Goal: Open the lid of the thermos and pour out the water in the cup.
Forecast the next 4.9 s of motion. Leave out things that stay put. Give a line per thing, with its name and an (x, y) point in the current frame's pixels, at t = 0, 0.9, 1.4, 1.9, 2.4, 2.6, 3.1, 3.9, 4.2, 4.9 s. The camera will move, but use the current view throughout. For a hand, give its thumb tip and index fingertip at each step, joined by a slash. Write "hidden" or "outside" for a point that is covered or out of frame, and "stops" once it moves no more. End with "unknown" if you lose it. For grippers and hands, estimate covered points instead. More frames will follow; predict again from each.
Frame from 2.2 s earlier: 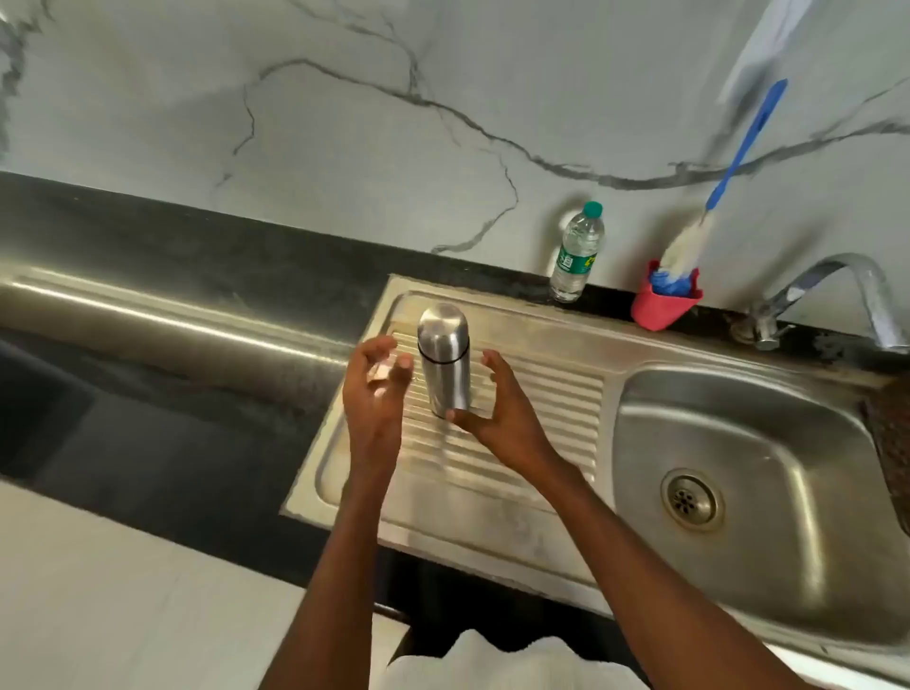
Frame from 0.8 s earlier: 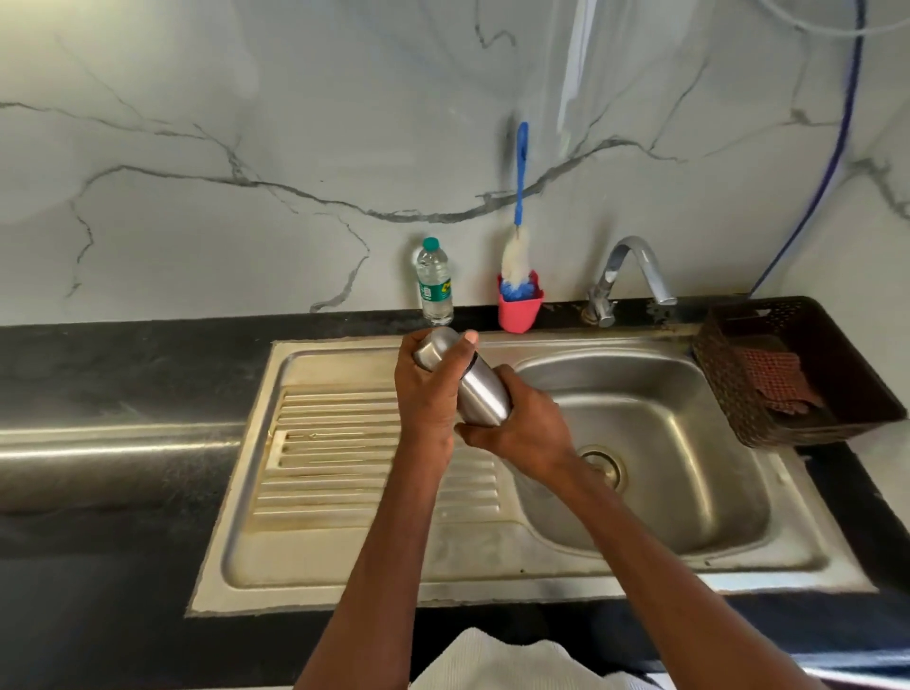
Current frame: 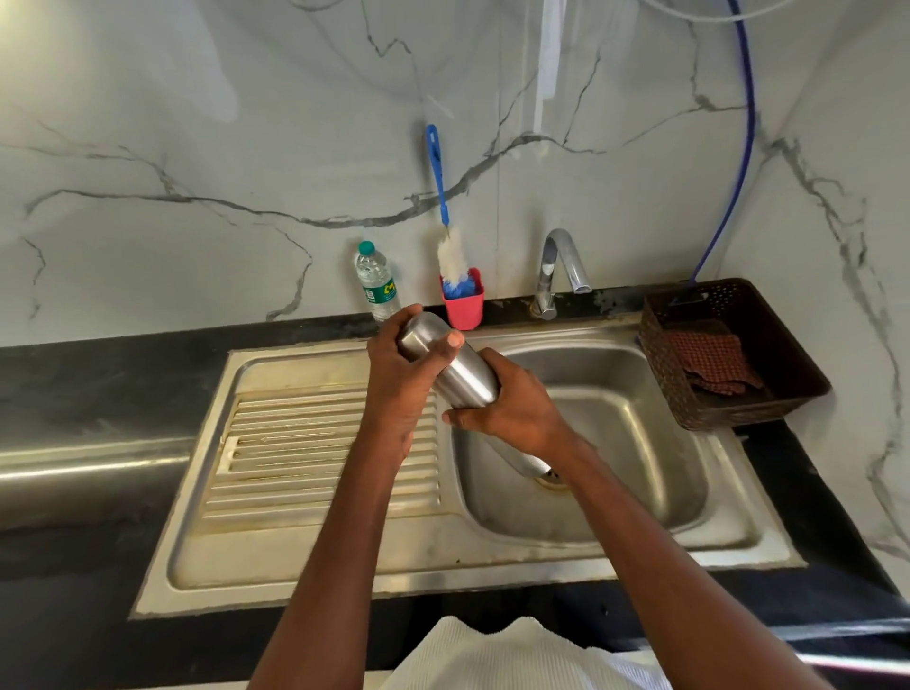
stainless steel thermos body: (488, 403) (484, 415) (423, 442) (415, 450) (470, 430) (482, 402) (494, 401) (475, 429) (458, 436) (429, 458)
steel cup lid with black interior: (425, 339) (371, 354) (317, 455) (313, 463) stops
black thermos stopper: hidden (422, 359) (364, 394) (360, 399) (405, 357) (425, 340) (433, 338) (401, 376) (361, 383) (343, 482)
left hand: (461, 336)/(428, 312) (371, 334)/(364, 336) (340, 466)/(308, 450) (299, 434)/(270, 424) (427, 348)/(424, 329) (455, 330)/(445, 322) (477, 330)/(437, 314) (429, 367)/(416, 344) (384, 362)/(378, 358) (369, 488)/(335, 471)
right hand: (446, 418)/(464, 371) (444, 430)/(457, 378) (379, 464)/(391, 411) (373, 468)/(388, 417) (427, 439)/(428, 395) (443, 418)/(462, 377) (455, 411)/(472, 368) (435, 455)/(444, 401) (427, 469)/(434, 410) (389, 491)/(399, 433)

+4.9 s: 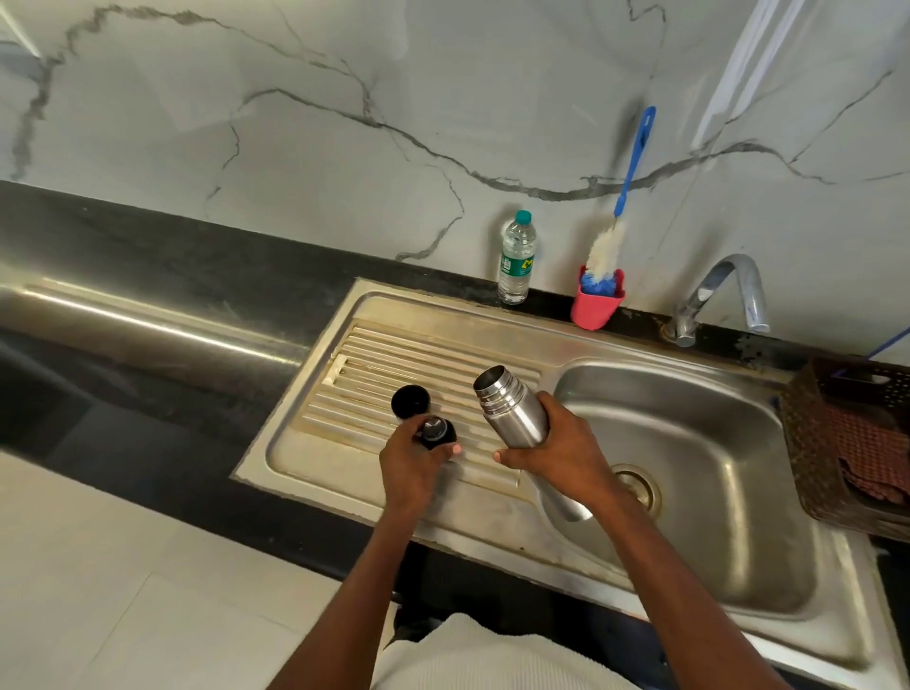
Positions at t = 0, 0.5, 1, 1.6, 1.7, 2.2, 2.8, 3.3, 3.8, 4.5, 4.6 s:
stainless steel thermos body: (533, 442) (554, 439) (669, 434) (672, 479) (675, 486) (700, 473) (724, 432) (693, 434) (642, 405) (450, 304) (429, 307)
black thermos stopper: (435, 432) (455, 439) stops
left hand: (461, 448)/(432, 421) (471, 453)/(442, 416) (520, 424)/(521, 401) (537, 452)/(537, 379) (539, 450)/(539, 377) (540, 450)/(540, 377) (538, 449)/(541, 378) (615, 436)/(606, 423) (587, 430)/(581, 415) (375, 361)/(374, 344) (374, 378)/(369, 350)
right hand: (494, 460)/(516, 408) (511, 443)/(546, 401) (632, 441)/(674, 413) (635, 484)/(656, 448) (643, 500)/(655, 460) (671, 486)/(677, 459) (689, 446)/(691, 437) (671, 455)/(651, 405) (666, 391)/(780, 359) (424, 310)/(470, 275) (402, 316)/(445, 280)

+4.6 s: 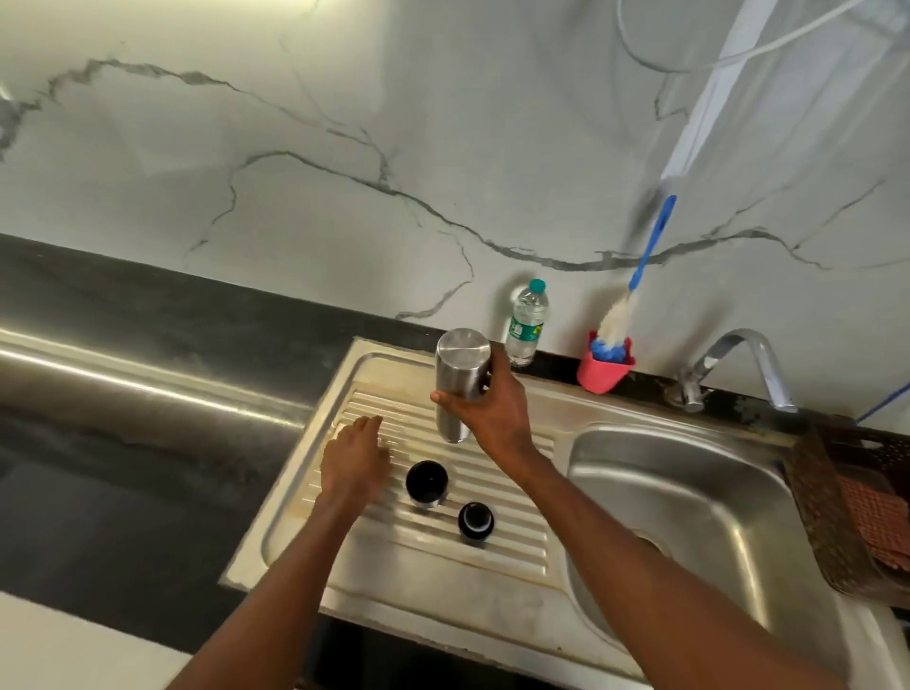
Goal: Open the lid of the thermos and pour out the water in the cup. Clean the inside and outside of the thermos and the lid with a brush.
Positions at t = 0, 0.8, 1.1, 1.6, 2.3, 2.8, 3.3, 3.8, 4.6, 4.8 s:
stainless steel thermos body: (459, 384) (449, 398) (452, 394) (452, 394) (452, 394) (452, 394) (452, 394) (452, 394) (480, 368) (514, 367)
blue and white bottle brush: (633, 287) (633, 287) (633, 287) (633, 287) (648, 283) (721, 292) (757, 358) (704, 561) (689, 558) (706, 551)
left hand: (385, 452)/(377, 420) (387, 448)/(380, 424) (436, 430)/(436, 419) (548, 476)/(539, 401) (550, 475)/(540, 402) (554, 473)/(541, 400) (560, 458)/(548, 418) (471, 451)/(467, 433) (508, 379)/(472, 359) (525, 352)/(504, 355)
right hand: (432, 396)/(475, 355) (430, 422)/(489, 361) (491, 444)/(521, 400) (638, 389)/(627, 363) (665, 287)/(658, 299) (726, 297)/(720, 291) (750, 372)/(762, 351) (707, 566)/(698, 560) (686, 563)/(678, 554) (703, 558)/(695, 546)

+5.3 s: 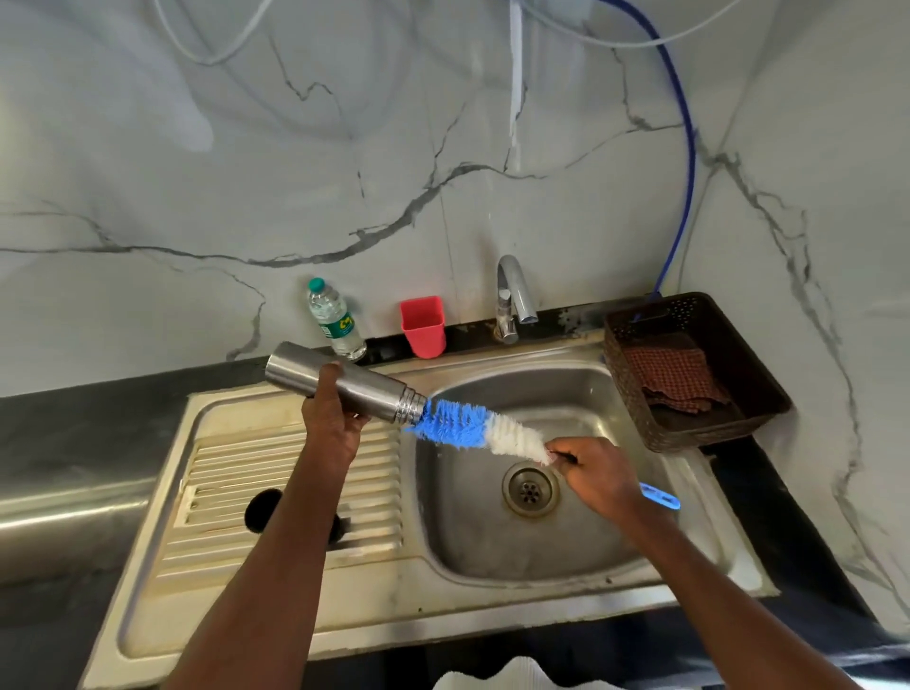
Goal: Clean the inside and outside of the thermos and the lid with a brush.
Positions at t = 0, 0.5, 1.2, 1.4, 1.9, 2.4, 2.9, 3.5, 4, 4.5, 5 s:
stainless steel thermos body: (346, 384) (327, 403) (357, 403) (356, 403) (341, 409) (350, 400) (344, 399) (339, 408) (339, 414) (341, 416) (322, 414)
blue and white bottle brush: (547, 454) (534, 449) (439, 447) (424, 448) (406, 456) (430, 441) (423, 433) (415, 448) (410, 456) (416, 451) (402, 448)
left hand: (345, 369)/(343, 374) (325, 383)/(321, 398) (355, 378)/(360, 385) (349, 379)/(356, 382) (334, 382)/(347, 389) (345, 373)/(349, 384) (344, 374)/(344, 386) (335, 380)/(340, 393) (343, 388)/(347, 397) (338, 389)/(345, 397) (316, 387)/(327, 395)
right hand: (550, 457)/(542, 448) (538, 453)/(527, 448) (440, 455)/(432, 463) (421, 458)/(420, 462) (431, 454)/(425, 473) (454, 445)/(457, 456) (443, 444)/(454, 447) (443, 453)/(434, 470) (437, 462)/(428, 481) (431, 445)/(436, 462) (423, 460)/(429, 454)

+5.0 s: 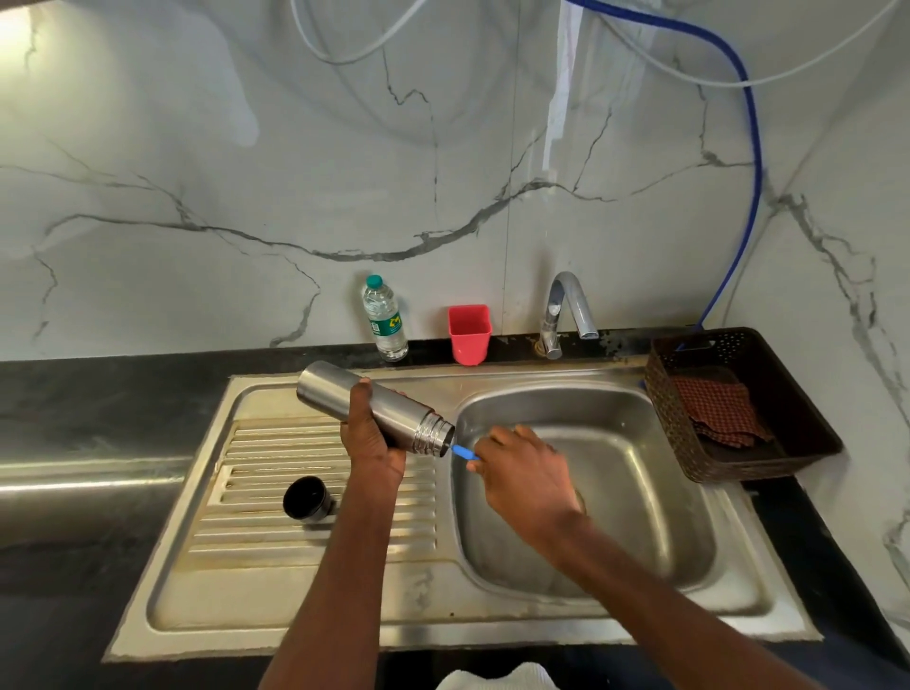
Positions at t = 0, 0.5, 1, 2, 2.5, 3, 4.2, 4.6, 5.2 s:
stainless steel thermos body: (374, 408) (356, 401) (354, 404) (349, 399) (351, 399) (366, 398) (318, 391) (321, 390) (360, 397)
blue and white bottle brush: (458, 450) (463, 447) (474, 444) (483, 457) (472, 456) (477, 446) (467, 448) (467, 438) (448, 433)
left hand: (377, 381)/(378, 391) (360, 374)/(356, 383) (356, 377)/(356, 388) (354, 373)/(353, 385) (354, 370)/(356, 380) (362, 359)/(377, 385) (327, 364)/(330, 379) (332, 363)/(334, 379) (367, 371)/(379, 380)
right hand: (476, 464)/(481, 459) (484, 456)/(493, 467) (487, 456)/(497, 467) (488, 463)/(494, 474) (492, 472)/(492, 475) (512, 467)/(509, 462) (485, 458)/(480, 464) (488, 441)/(492, 453) (483, 448)/(475, 447)

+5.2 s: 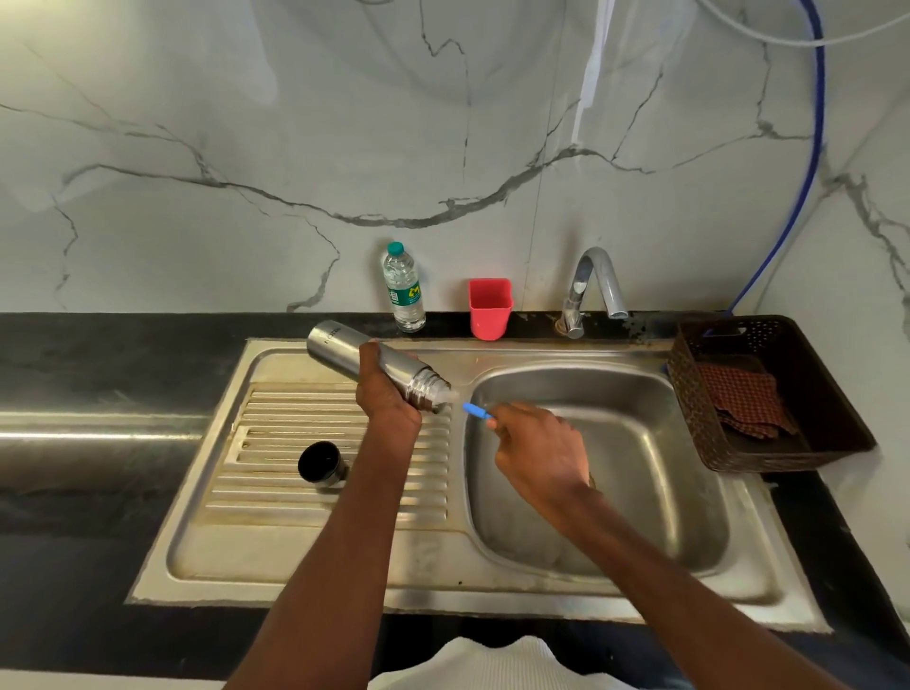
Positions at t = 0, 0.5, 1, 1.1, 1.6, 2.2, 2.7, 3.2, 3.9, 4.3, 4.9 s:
stainless steel thermos body: (378, 366) (380, 362) (374, 376) (371, 385) (317, 407) (337, 392) (361, 351) (370, 348) (364, 346) (371, 343) (355, 342)
blue and white bottle brush: (466, 407) (457, 411) (475, 434) (469, 431) (486, 497) (508, 472) (528, 437) (541, 422) (528, 436) (518, 450) (522, 443)
left hand: (386, 340)/(397, 350) (387, 340)/(392, 350) (383, 354)/(392, 361) (379, 359)/(388, 368) (326, 387)/(339, 391) (347, 372)/(355, 378) (378, 331)/(363, 347) (385, 325)/(370, 347) (378, 326)/(369, 344) (388, 325)/(373, 335) (370, 321)/(358, 338)
right hand: (502, 424)/(493, 422) (494, 439)/(485, 423) (509, 449)/(498, 443) (491, 454)/(489, 444) (503, 496)/(509, 530) (509, 465)/(523, 488) (529, 440)/(529, 459) (544, 434)/(549, 438) (524, 446)/(531, 454) (517, 451)/(528, 467) (527, 432)/(534, 458)

